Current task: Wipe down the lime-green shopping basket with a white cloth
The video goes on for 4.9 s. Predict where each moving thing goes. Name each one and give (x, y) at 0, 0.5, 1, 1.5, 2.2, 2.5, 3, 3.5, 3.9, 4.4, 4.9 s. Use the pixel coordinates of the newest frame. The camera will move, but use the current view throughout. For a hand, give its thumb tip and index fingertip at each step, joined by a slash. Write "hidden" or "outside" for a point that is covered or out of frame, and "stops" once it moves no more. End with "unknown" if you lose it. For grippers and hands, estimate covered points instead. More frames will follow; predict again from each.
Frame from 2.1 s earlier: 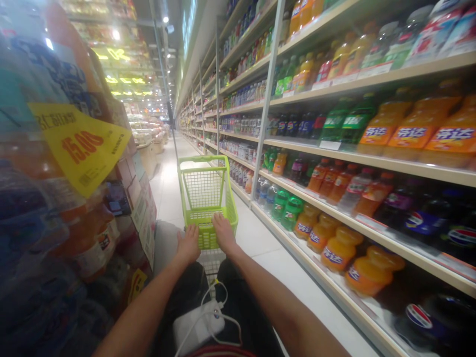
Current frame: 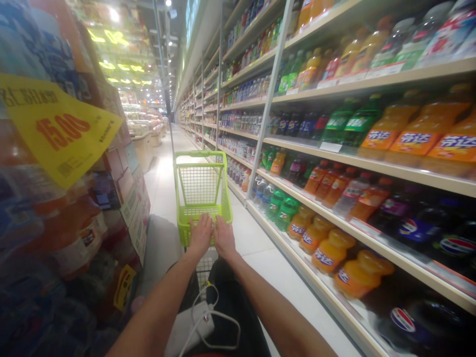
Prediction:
small white cloth: hidden (189, 225) (188, 225) (196, 222) (194, 226) (206, 224) (219, 218) (221, 222) (232, 223) (227, 213) (232, 216)
left hand: (212, 228)/(213, 219) (186, 227)/(194, 219) (185, 228)/(193, 220) (195, 228)/(199, 220) (195, 224)/(197, 222) (206, 226)/(209, 224) (215, 225)/(221, 221) (216, 224)/(221, 220) (231, 228)/(235, 224) (225, 216)/(228, 216) (233, 220)/(235, 220)
right hand: (216, 229)/(215, 217) (218, 238)/(213, 223) (219, 239)/(214, 223) (220, 240)/(215, 223) (223, 238)/(219, 220) (235, 234)/(230, 217) (231, 229)/(226, 220) (227, 227)/(225, 221) (238, 226)/(237, 217) (232, 225)/(234, 218) (239, 230)/(241, 219)

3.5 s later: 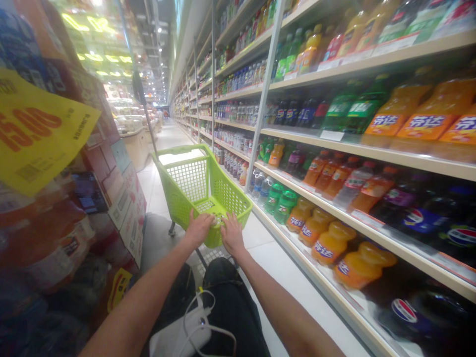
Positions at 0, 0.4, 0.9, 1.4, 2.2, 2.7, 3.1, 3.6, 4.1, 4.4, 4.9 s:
lime-green shopping basket cart: (202, 197) (203, 199) (204, 199) (205, 201) (199, 205) (192, 212) stops
small white cloth: (216, 221) (228, 222) (222, 211) (228, 215) (197, 202) (161, 194) (152, 196) (165, 193) (169, 196) (169, 195) (163, 200)
left hand: (211, 224)/(216, 219) (227, 228)/(231, 223) (221, 215)/(224, 214) (228, 219)/(231, 218) (193, 208)/(201, 204) (153, 204)/(162, 196) (147, 203)/(156, 195) (160, 206)/(169, 196) (165, 209)/(174, 197) (167, 210)/(173, 196) (144, 214)/(155, 199)
right hand: (223, 226)/(221, 220) (235, 225)/(233, 214) (228, 224)/(230, 216) (235, 228)/(237, 217) (236, 224)/(237, 212) (216, 225)/(217, 211) (208, 224)/(210, 209) (211, 221)/(214, 206) (190, 223)/(189, 207) (171, 208)/(170, 194) (164, 211)/(163, 194)

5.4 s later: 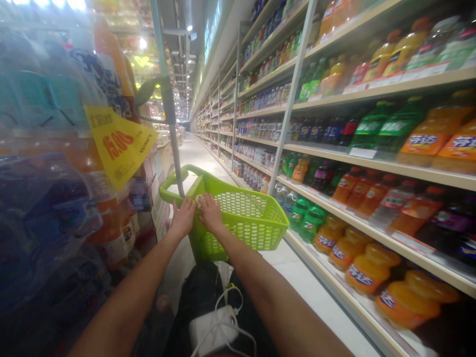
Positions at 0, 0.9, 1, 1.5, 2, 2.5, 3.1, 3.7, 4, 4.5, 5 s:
small white cloth: (199, 202) (232, 209) (225, 208) (241, 211) hidden hidden hidden hidden hidden hidden hidden
left hand: (189, 212)/(196, 202) (201, 217)/(206, 205) (204, 218)/(210, 206) (218, 222)/(225, 209) (229, 225)/(235, 213) (228, 225)/(235, 211) (224, 224)/(228, 209) (222, 225)/(227, 210) (214, 223)/(220, 208) (205, 218)/(208, 206) (195, 218)/(200, 204)
right hand: (201, 212)/(198, 199) (237, 220)/(228, 206) (231, 219)/(221, 208) (246, 221)/(237, 210) (274, 223)/(267, 213) (288, 226)/(281, 215) (290, 227)/(286, 216) (274, 221)/(267, 208) (244, 222)/(234, 210) (242, 221)/(234, 209) (230, 218)/(222, 206)

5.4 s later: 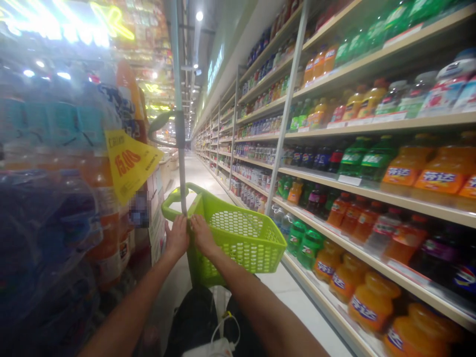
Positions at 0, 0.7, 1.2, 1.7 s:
small white cloth: (191, 223) (178, 174) (179, 177) (183, 230)
left hand: (184, 232)/(187, 218) (173, 229)/(177, 212) stops
right hand: (196, 230)/(189, 219) (183, 188)/(173, 181) (185, 190)/(173, 183) (187, 241)/(179, 235)

